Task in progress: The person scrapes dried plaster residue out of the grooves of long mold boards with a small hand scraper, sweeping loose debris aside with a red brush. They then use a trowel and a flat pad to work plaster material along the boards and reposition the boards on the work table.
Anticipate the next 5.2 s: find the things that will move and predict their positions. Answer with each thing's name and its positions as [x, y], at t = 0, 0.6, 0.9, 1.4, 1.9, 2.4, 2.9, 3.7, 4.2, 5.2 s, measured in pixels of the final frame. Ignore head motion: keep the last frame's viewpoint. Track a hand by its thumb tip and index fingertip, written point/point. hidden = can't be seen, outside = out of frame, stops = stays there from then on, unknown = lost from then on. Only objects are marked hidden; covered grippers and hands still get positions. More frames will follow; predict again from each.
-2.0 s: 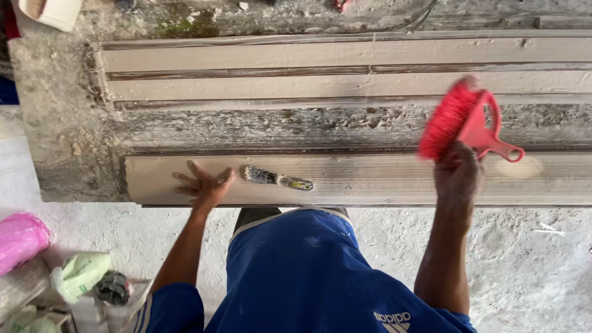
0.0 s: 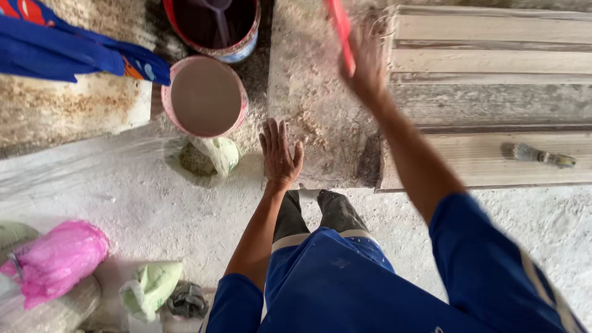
red hand brush: [340, 30] [341, 137] [321, 102] [303, 162] [272, 181] [374, 121] outside outside outside [481, 197]
small scraper with yellow-black handle: [538, 155] [538, 155] [538, 155] [538, 155] [538, 155] [538, 155] [538, 155] [525, 159] [561, 152] [470, 236]
left hand: [303, 136]/[279, 112] [304, 137]/[295, 117] [284, 148]/[273, 128] [278, 150]/[276, 135] [182, 185]/[179, 192] [367, 176]/[363, 166] [486, 171]/[486, 143] [484, 166]/[473, 157] [519, 157]/[506, 154] [444, 218]/[426, 217]
right hand: [329, 38]/[342, 3] [328, 156]/[338, 145] [322, 138]/[324, 114] [302, 181]/[305, 173] [271, 189]/[277, 193] [388, 120]/[377, 105] outside outside outside [490, 202]/[487, 190]

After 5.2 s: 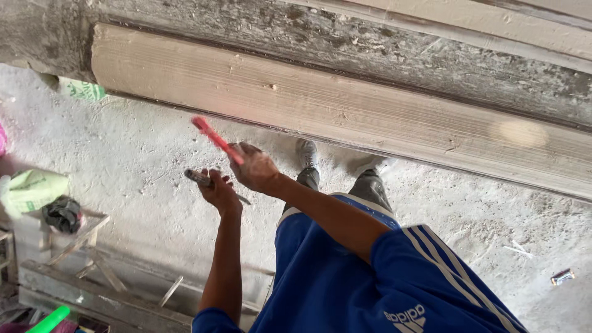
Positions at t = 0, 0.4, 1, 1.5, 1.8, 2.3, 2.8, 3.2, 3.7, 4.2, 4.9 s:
red hand brush: [216, 140] [418, 149] [420, 171] [395, 140] [319, 128] [381, 151] [360, 130] [362, 134] [372, 130] [339, 122] [371, 179]
small scraper with yellow-black handle: [204, 180] [243, 148] [269, 98] [272, 145] [238, 169] [266, 104] [247, 93] [260, 101] [293, 120] [242, 103] [326, 129]
left hand: [211, 166]/[204, 164] [255, 142]/[249, 135] [282, 95]/[277, 83] [273, 141]/[268, 133] [249, 165]/[239, 164] [272, 115]/[277, 105] [263, 118]/[254, 100] [260, 110]/[252, 96] [279, 127]/[275, 111] [256, 118]/[242, 108] [324, 137]/[313, 132]
right hand: [233, 150]/[228, 134] [413, 159]/[410, 165] [419, 179]/[413, 184] [393, 148]/[387, 150] [327, 139]/[324, 142] [384, 158]/[380, 158] [364, 138]/[361, 143] [367, 140]/[366, 146] [377, 139]/[374, 143] [340, 133]/[337, 129] [398, 196]/[396, 186]

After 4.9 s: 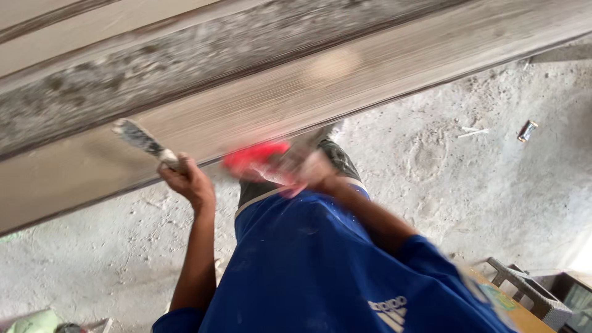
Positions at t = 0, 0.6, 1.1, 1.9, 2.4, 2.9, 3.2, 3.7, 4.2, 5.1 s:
red hand brush: [259, 161] [433, 3] outside outside outside outside [492, 72] outside [591, 10] outside
small scraper with yellow-black handle: [159, 153] [233, 92] [239, 93] [405, 20] [423, 9] outside [430, 0] [429, 21] [365, 80] [200, 168]
left hand: [181, 154]/[171, 155] [255, 99]/[246, 99] [261, 97]/[250, 104] [423, 28]/[409, 33] [441, 19]/[424, 23] [444, 9]/[428, 13] [446, 16]/[429, 17] [444, 37]/[430, 35] [379, 93]/[363, 89] [224, 166]/[214, 172]
right hand: [292, 161]/[286, 153] [426, 31]/[431, 15] outside outside outside outside [513, 91]/[505, 81] outside [577, 32]/[570, 35] outside

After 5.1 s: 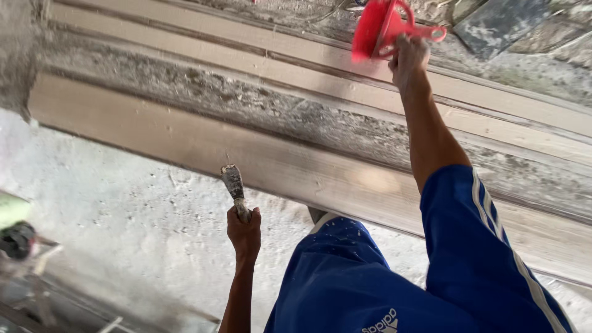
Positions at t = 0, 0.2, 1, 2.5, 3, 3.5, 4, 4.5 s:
red hand brush: [388, 30] outside outside stops
small scraper with yellow-black handle: [238, 198] [210, 165] [169, 155] [9, 97] [28, 95] [18, 94] outside outside
dark flat rectangular plate: [501, 22] [501, 22] [535, 23] outside outside outside outside outside
left hand: [256, 209]/[245, 207] [231, 179]/[220, 173] [189, 165]/[181, 162] [17, 100]/outside [18, 100]/[37, 100] [5, 88]/[31, 105] outside outside
right hand: [399, 25]/[403, 31] outside/[410, 2] [513, 36]/[520, 46] [13, 88]/[4, 72] outside outside [18, 44]/[16, 27] [35, 94]/[23, 78]

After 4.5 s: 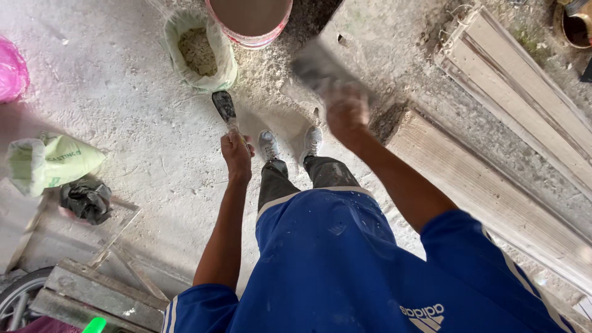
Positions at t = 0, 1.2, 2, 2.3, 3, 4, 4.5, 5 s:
small scraper with yellow-black handle: [231, 122] [319, 109] [473, 177] [498, 182] [568, 185] [591, 185] stops
dark flat rectangular plate: [328, 74] [397, 174] [510, 236] [573, 238] outside stops
long plaster-filled mold board: [527, 231] [527, 231] [527, 231] [527, 231] [527, 231] [551, 262] [538, 261] [560, 267]
left hand: [231, 124]/[239, 131] [327, 128]/[319, 124] [472, 193]/[459, 188] [499, 198]/[491, 179] [562, 203]/[559, 189] [444, 231]/[465, 219] [444, 225]/[462, 210] [456, 223]/[478, 220]
right hand: [337, 105]/[329, 82] [405, 195]/[414, 186] [499, 251]/[497, 246] [555, 249]/[549, 247] outside [562, 237]/[579, 236] [552, 280]/[531, 283] [551, 282]/[526, 276]

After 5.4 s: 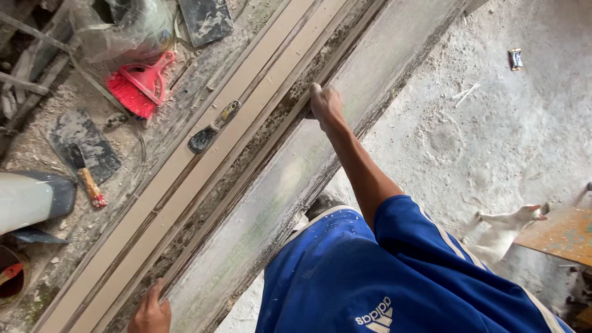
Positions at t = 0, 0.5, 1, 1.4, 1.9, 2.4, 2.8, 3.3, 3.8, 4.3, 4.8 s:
small scraper with yellow-black handle: [215, 127] [215, 127] [215, 127] [215, 127] [215, 127] [215, 127] [215, 127] [174, 112] [174, 246] outside [140, 325]
long plaster-filled mold board: [298, 171] [319, 191] [303, 193] [293, 168] [263, 180] [241, 194] [229, 193] [229, 193] [229, 193] [175, 256] [174, 251]
left hand: [166, 303]/[161, 281] [201, 305]/[199, 298] [195, 325]/[193, 308] [192, 283]/[183, 283] [171, 261]/[166, 258] [161, 252]/[163, 252] [173, 277]/[150, 278] outside outside outside outside
right hand: [316, 84]/[314, 101] [372, 149]/[366, 155] [349, 116]/[346, 128] [311, 86]/[307, 80] [283, 112]/[292, 82] [272, 114]/[280, 80] [235, 97]/[237, 83] [184, 109]/[184, 98] [189, 246]/[198, 243] outside/[141, 323] [148, 325]/[149, 310]

